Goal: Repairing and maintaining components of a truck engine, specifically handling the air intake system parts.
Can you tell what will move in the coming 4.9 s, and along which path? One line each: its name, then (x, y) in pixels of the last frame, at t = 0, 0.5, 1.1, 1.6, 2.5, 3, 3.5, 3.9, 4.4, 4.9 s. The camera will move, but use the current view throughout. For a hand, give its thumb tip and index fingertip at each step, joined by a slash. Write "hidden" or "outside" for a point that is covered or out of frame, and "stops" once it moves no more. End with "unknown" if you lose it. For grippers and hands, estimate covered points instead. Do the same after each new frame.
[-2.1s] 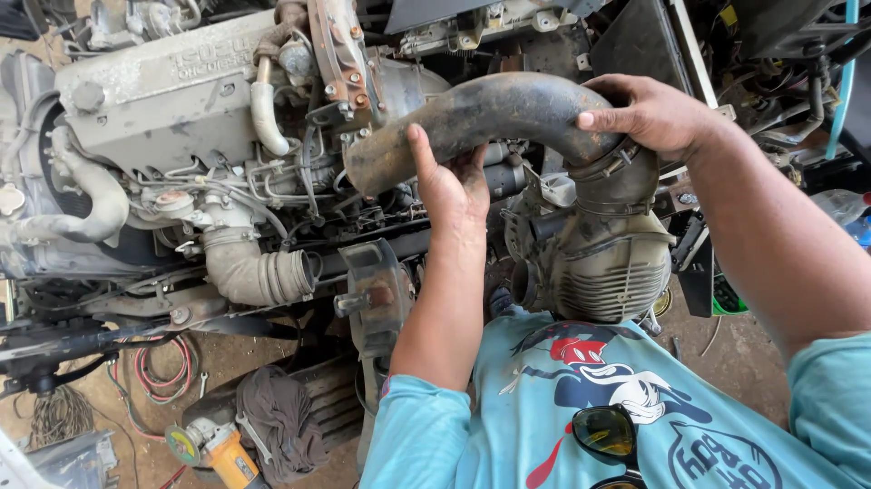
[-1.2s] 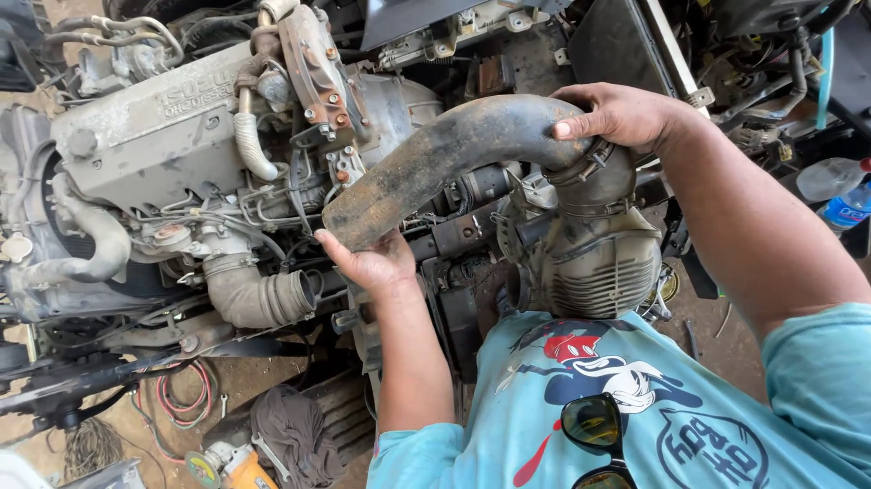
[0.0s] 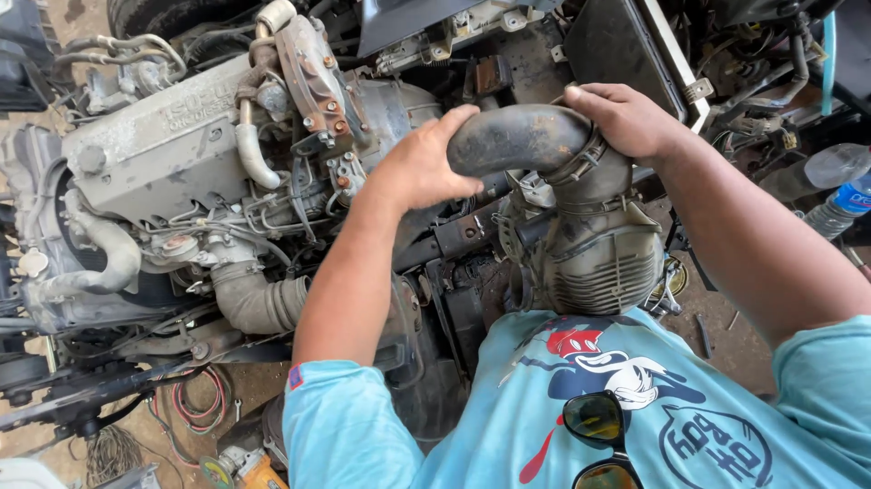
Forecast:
curved metal intake pipe: (479, 144) (492, 135) (506, 142) (505, 145) (503, 149) (447, 148) (403, 189) (370, 297) (375, 409) (379, 420)
gray plastic air filter housing: (596, 247) (597, 261) (600, 272) (597, 274) (600, 267) (611, 250) (604, 219) (564, 145) (524, 173) (524, 173)
left hand: (479, 191)/(475, 106) (466, 175)/(499, 97) (484, 180)/(503, 106) (484, 185)/(497, 108) (488, 186)/(491, 125) (438, 170)/(448, 116) (397, 212)/(403, 158) (373, 314)/(350, 258) (391, 418)/(354, 389) (407, 437)/(364, 410)
right hand: (571, 95)/(560, 108) (605, 122)/(572, 138) (598, 136)/(572, 147) (601, 132)/(576, 144) (598, 142)/(578, 137) (645, 136)/(612, 138) (579, 190)/(617, 126) (503, 80)/(548, 69) unknown

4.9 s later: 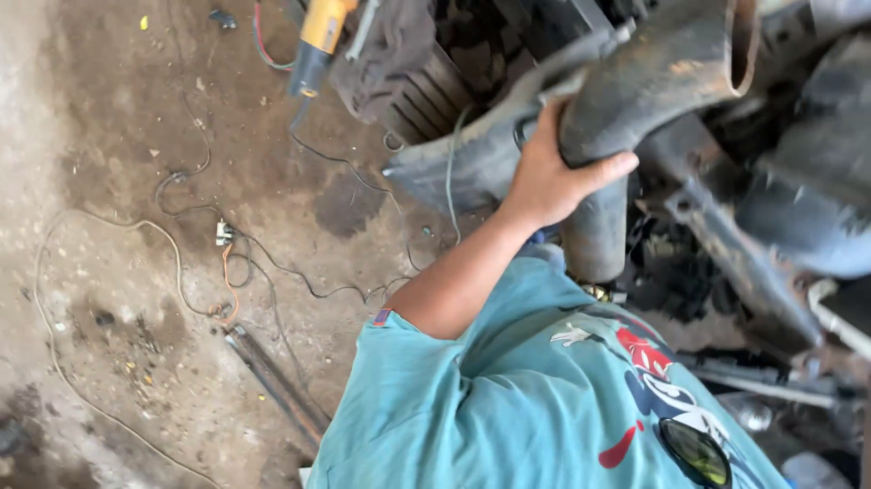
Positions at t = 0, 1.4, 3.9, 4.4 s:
curved metal intake pipe: (610, 120) outside hidden hidden
metal hammer: hidden (640, 362) (571, 357) (577, 348)
left hand: (628, 165)/(590, 96) (465, 248)/(456, 230) (558, 356)/(558, 344) (553, 352)/(558, 332)
right hand: (841, 163)/(837, 147) outside unknown

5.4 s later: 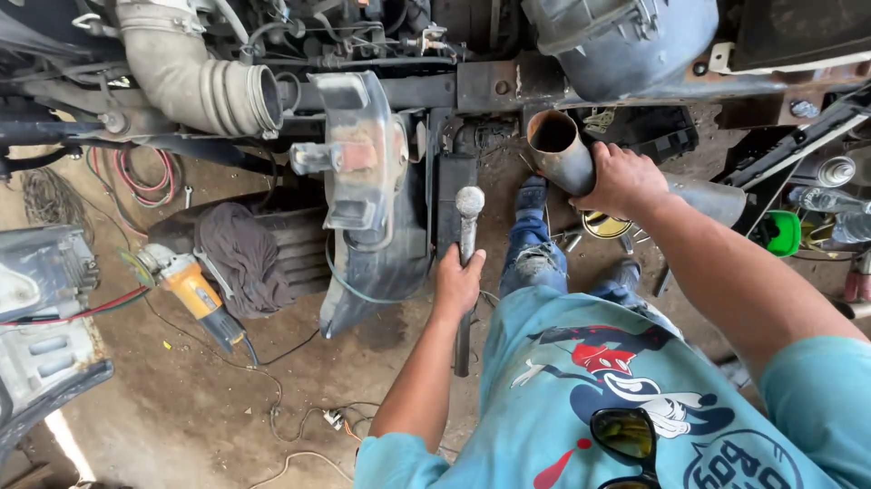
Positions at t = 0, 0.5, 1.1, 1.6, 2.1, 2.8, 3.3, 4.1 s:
curved metal intake pipe: (619, 187) (616, 182) (615, 173) (625, 173) (603, 166) (609, 178) (624, 182) (589, 171)
metal hammer: (467, 251) (472, 245) (498, 201) (516, 170) (507, 178) (484, 221) (470, 252) (489, 221)
left hand: (482, 252)/(474, 256) (486, 246)/(478, 250) (510, 206)/(504, 212) (524, 180)/(521, 176) (515, 189)/(512, 193) (495, 215)/(496, 221) (478, 249)/(475, 256) (501, 223)/(494, 231)

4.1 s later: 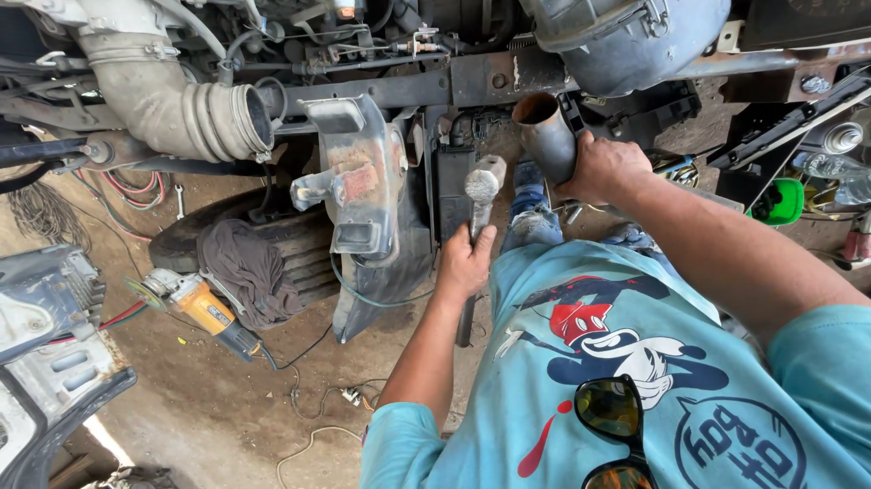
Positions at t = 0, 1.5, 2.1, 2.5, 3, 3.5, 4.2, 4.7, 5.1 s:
curved metal intake pipe: (582, 163) (502, 127) (581, 170) (601, 209) (554, 171) (553, 172) (558, 154) (545, 153) (545, 149)
metal hammer: (479, 224) (466, 160) (446, 245) (454, 237) (479, 217) (488, 214) (462, 218) (463, 198) (482, 162)
left hand: (491, 227)/(484, 232) (479, 173)/(478, 165) (458, 247)/(463, 246) (469, 237)/(474, 230) (499, 224)/(498, 207) (509, 223)/(513, 206) (476, 221)/(480, 223) (477, 197)/(478, 207) (493, 156)/(498, 170)
right hand: (555, 196)/(590, 148) (502, 184)/(534, 135) (542, 215)/(554, 140) (564, 257)/(554, 174) (562, 232)/(534, 185) (553, 178)/(554, 141) (562, 157)/(557, 141) (547, 154)/(546, 139) (548, 142)/(545, 147)

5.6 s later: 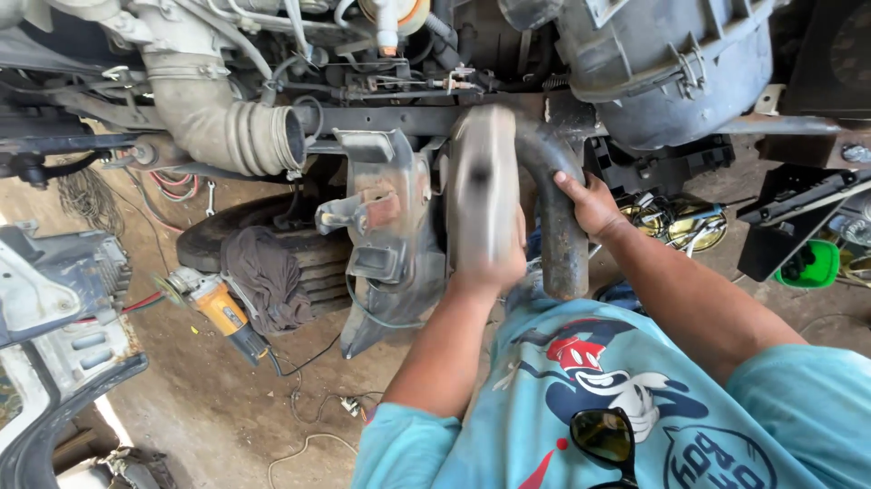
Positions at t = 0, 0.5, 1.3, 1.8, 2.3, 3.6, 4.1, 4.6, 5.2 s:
curved metal intake pipe: (558, 179) (560, 167) (612, 194) (676, 226) (617, 196) (608, 175) (591, 164) (593, 171) (621, 235)
metal hammer: (485, 211) (426, 227) (456, 294) (456, 292) (451, 281) (549, 208) (517, 181) (527, 226) (445, 275)
left hand: (506, 202)/(509, 215) (504, 199)/(510, 200) (464, 298)/(461, 285) (467, 299)/(461, 301) (465, 286)/(459, 284) (549, 236)/(554, 224) (519, 193)/(520, 213) (531, 222)/(531, 213) (452, 277)/(459, 288)
right hand: (557, 170)/(557, 171) (563, 163)/(561, 165) (635, 187)/(596, 192) (766, 187)/(625, 199) (649, 188)/(598, 184) (585, 204)/(608, 158) (595, 211)/(621, 151) (600, 209)/(622, 145) (645, 267)/(618, 227)

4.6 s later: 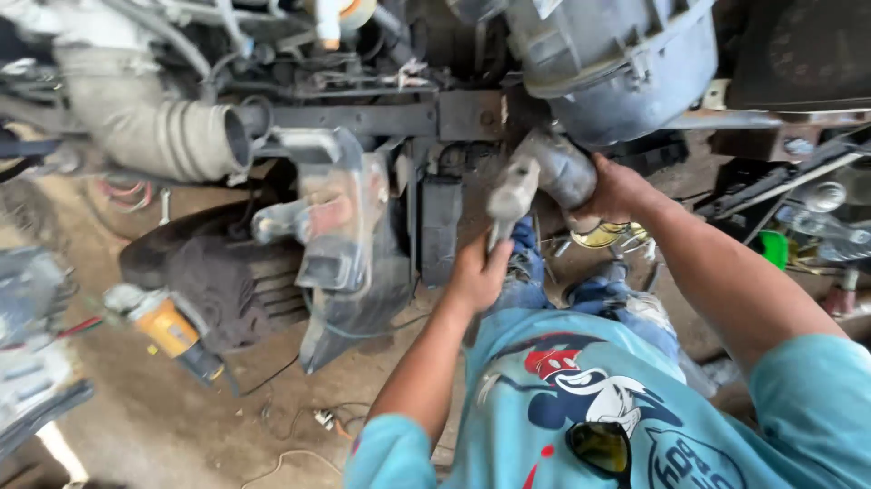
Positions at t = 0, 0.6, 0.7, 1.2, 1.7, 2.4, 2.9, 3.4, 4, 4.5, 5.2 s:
curved metal intake pipe: (565, 171) (596, 240) (602, 239) (601, 231) (596, 200) (590, 181) (591, 185) (586, 181) (602, 177) (628, 191) (655, 235)
metal hammer: (499, 234) (415, 286) (414, 287) (431, 293) (436, 281) (467, 240) (499, 221) (464, 219) (424, 298) (220, 305) (211, 277)
left hand: (502, 230)/(503, 220) (422, 289)/(431, 299) (421, 291)/(431, 299) (439, 297)/(442, 303) (446, 288)/(447, 292) (477, 248)/(475, 258) (500, 251)/(511, 259) (476, 244)/(483, 227) (437, 319)/(425, 313) (244, 307)/(245, 315) (234, 282)/(216, 297)
right hand: (573, 211)/(594, 143) (621, 273)/(592, 231) (626, 276)/(596, 236) (675, 233)/(569, 187) (631, 192)/(581, 180) (595, 192)/(588, 157) (586, 193)/(587, 157) (590, 192)/(588, 159) (609, 204)/(614, 152) (636, 229)/(647, 166) (684, 292)/(669, 195)

